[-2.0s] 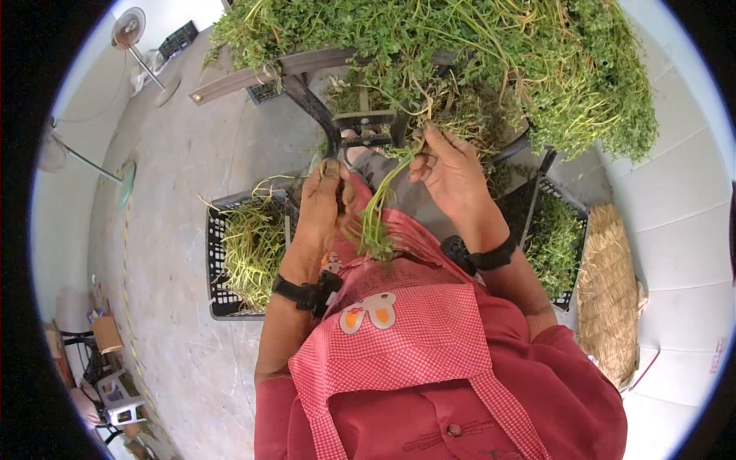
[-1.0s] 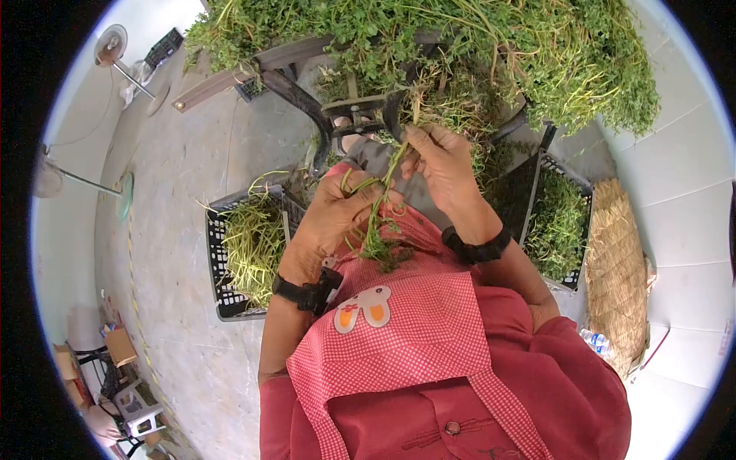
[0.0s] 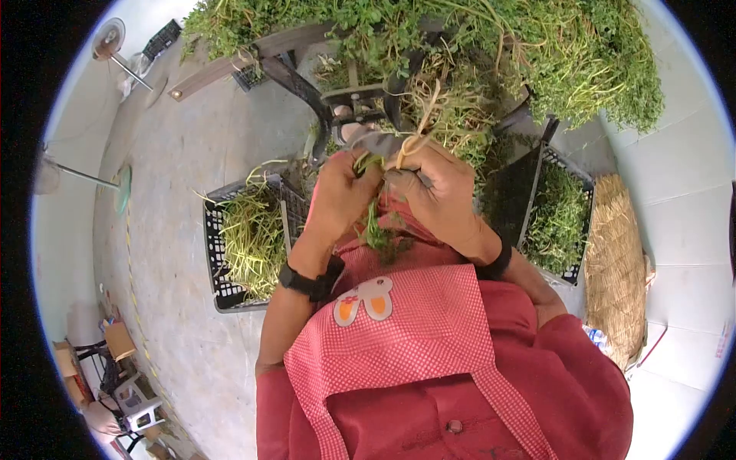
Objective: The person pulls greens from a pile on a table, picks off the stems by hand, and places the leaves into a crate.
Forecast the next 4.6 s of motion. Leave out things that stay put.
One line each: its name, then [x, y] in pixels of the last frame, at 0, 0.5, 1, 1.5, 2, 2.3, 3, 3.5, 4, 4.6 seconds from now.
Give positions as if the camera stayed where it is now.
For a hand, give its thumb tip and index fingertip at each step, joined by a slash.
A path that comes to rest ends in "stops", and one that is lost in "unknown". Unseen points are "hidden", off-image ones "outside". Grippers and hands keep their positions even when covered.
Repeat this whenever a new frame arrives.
sprig of leafy greens: [375, 207] [393, 192] [394, 188] [360, 202] [332, 185] [356, 183] [365, 175] [374, 179] stops
left hand: [373, 170]/[372, 177] [372, 166]/[380, 172] [391, 181]/[400, 189] [346, 166]/[348, 168] [299, 140]/[312, 147] [330, 137]/[347, 151] [361, 145]/[370, 153] [379, 157]/[381, 164] [350, 148]/[359, 156] [353, 147]/[361, 157]
right hand: [390, 182]/[398, 170] [432, 109]/[426, 117] [450, 103]/[439, 112] [358, 260]/[360, 238] [473, 118]/[474, 102] [391, 161]/[389, 135] [378, 189]/[377, 167] [404, 157]/[408, 156] [415, 157]/[405, 154] [433, 139]/[432, 142]

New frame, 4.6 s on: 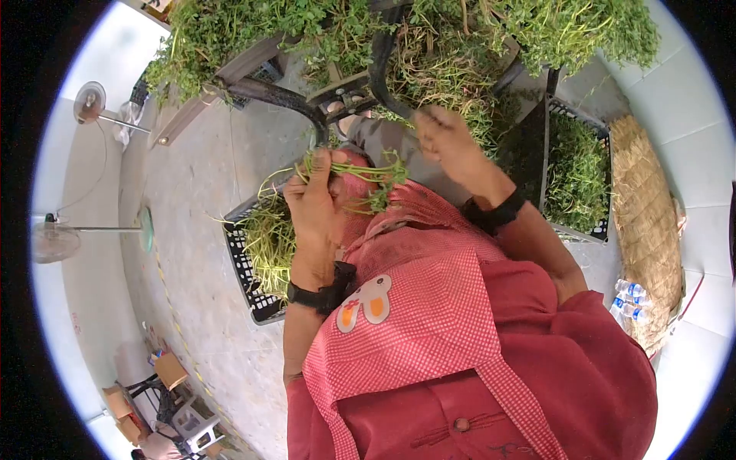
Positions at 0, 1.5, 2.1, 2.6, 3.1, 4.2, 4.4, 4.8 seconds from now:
left hand: [325, 153]/[337, 160] [309, 152]/[327, 159] [316, 152]/[335, 158] [320, 152]/[338, 162] [313, 152]/[330, 163] [301, 154]/[321, 165] stops
right hand: [411, 121]/[411, 124] [437, 108]/[424, 111] [378, 177]/[371, 162] [376, 174]/[376, 165] [423, 131]/[416, 131] [439, 114]/[432, 123] [411, 138]/[401, 142] [382, 190]/[381, 181]

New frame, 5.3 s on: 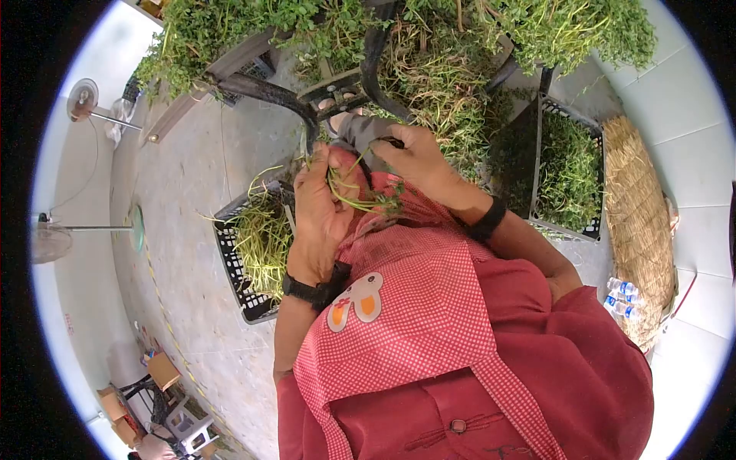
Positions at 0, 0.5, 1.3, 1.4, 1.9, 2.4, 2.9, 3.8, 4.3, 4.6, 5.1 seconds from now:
sprig of leafy greens: [350, 193] [324, 198] [340, 200] [336, 194] [322, 190] [317, 194] [333, 183] [355, 205] [300, 195] [305, 196] [312, 192]
left hand: [318, 146]/[328, 163] [294, 154]/[303, 172] [295, 155]/[302, 175] [283, 157]/[290, 180] [264, 153]/[267, 174] [268, 156]/[271, 175] [293, 151]/[301, 176] [312, 151]/[310, 183] [247, 165]/[254, 192] [254, 161]/[256, 189] [260, 160]/[268, 182]
right hand: [383, 147]/[377, 147] [413, 116]/[414, 118] [375, 170]/[374, 157] [419, 145]/[418, 135] [534, 116]/[533, 114] [366, 203]/[361, 187] [365, 178]/[373, 169] [417, 224]/[419, 221] [466, 177]/[464, 188] [359, 208]/[350, 193] [351, 217]/[355, 220]

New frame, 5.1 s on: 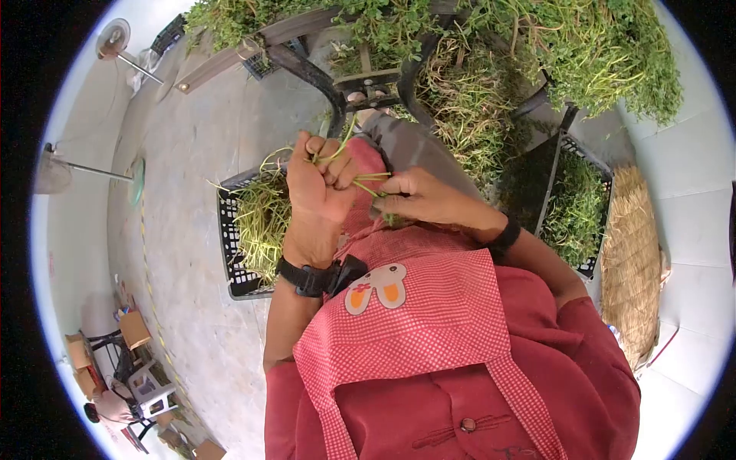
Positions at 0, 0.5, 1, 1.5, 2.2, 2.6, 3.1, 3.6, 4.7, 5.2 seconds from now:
sprig of leafy greens: [347, 175] [338, 180] [344, 183] [359, 172] [292, 199] [297, 201] [339, 190] [352, 190] [233, 202] hidden
left hand: [301, 131]/[307, 154] [286, 134]/[292, 161] [295, 136]/[302, 162] [323, 140]/[326, 162] [264, 154]/[273, 182] [265, 166]/[280, 186] [318, 151]/[340, 169] [338, 158]/[357, 173] [242, 207]/[219, 196] [272, 211]/[264, 205]
right hand: [381, 207]/[381, 212] [398, 206]/[395, 213] [397, 207]/[394, 217] [394, 202]/[392, 200] [428, 148]/[418, 157] [406, 160]/[400, 164] [352, 181]/[351, 181] [361, 184]/[362, 172] [469, 139]/[468, 151] [597, 164]/[597, 162]

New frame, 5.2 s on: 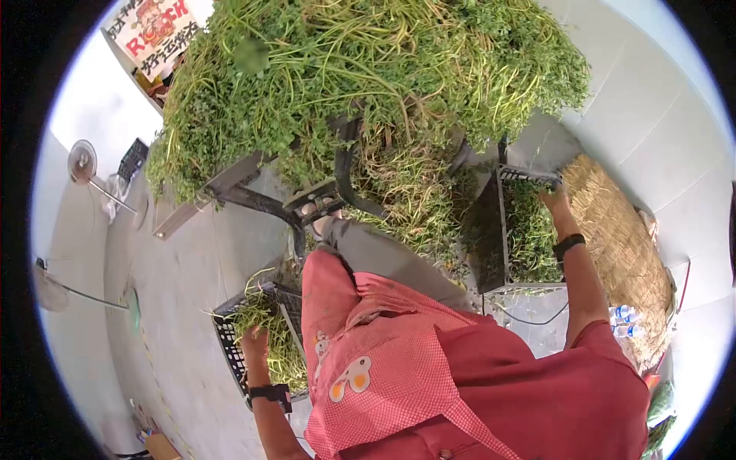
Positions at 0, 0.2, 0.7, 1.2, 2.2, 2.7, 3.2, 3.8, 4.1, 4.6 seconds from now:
sprig of leafy greens: hidden hidden [374, 93] [371, 97] [295, 77] [316, 147] [284, 237] [340, 266] [353, 255] [360, 265]
left hand: [263, 329]/[256, 325] [281, 319]/[276, 312] [301, 325]/[307, 325] [298, 322]/[301, 318] [299, 318]/[297, 314] [263, 233]/[258, 219] [266, 231]/[280, 219] [316, 255]/[339, 248] [316, 256]/[329, 251] [336, 257]/[337, 250]
right hand: [531, 183]/[532, 180] [477, 171]/[469, 169] [398, 143]/[390, 146] [391, 143]/[390, 146] [327, 18]/[296, 31] [319, 104]/[301, 103] [303, 205]/[298, 198] [323, 230]/[327, 234] [340, 210]/[342, 216] [336, 219]/[339, 221]

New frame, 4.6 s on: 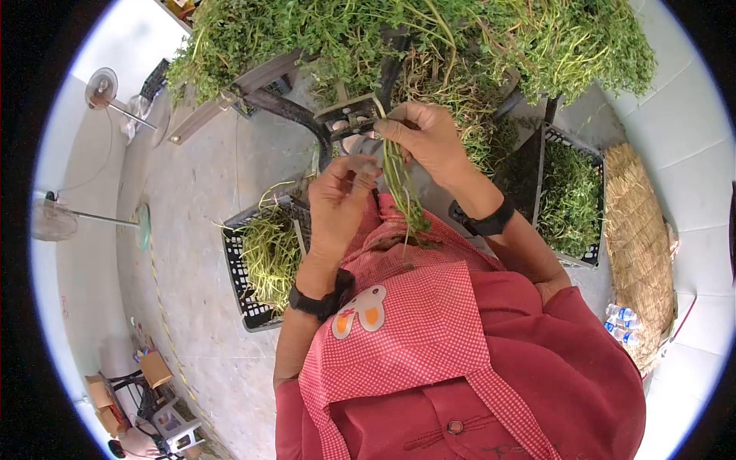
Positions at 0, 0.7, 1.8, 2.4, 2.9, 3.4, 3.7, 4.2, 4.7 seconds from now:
sprig of leafy greens: [398, 182] [385, 205] [369, 166] [386, 174] [391, 171] [383, 167] [383, 172] [376, 176] [361, 170]
left hand: [372, 168]/[374, 162] [364, 169]/[354, 169] [375, 167]/[373, 155] [336, 175]/[340, 184] [349, 169]/[355, 176] [355, 167]/[362, 172] [376, 178]/[383, 183] [370, 180]/[375, 182] [353, 165]/[360, 170]
right hand: [380, 125]/[381, 129] [365, 166]/[377, 154] [364, 161]/[373, 151] [381, 108]/[387, 121] [397, 85]/[391, 99] [389, 93]/[377, 107] [385, 106]/[376, 114] [377, 134]/[368, 132] [357, 141]/[353, 133]

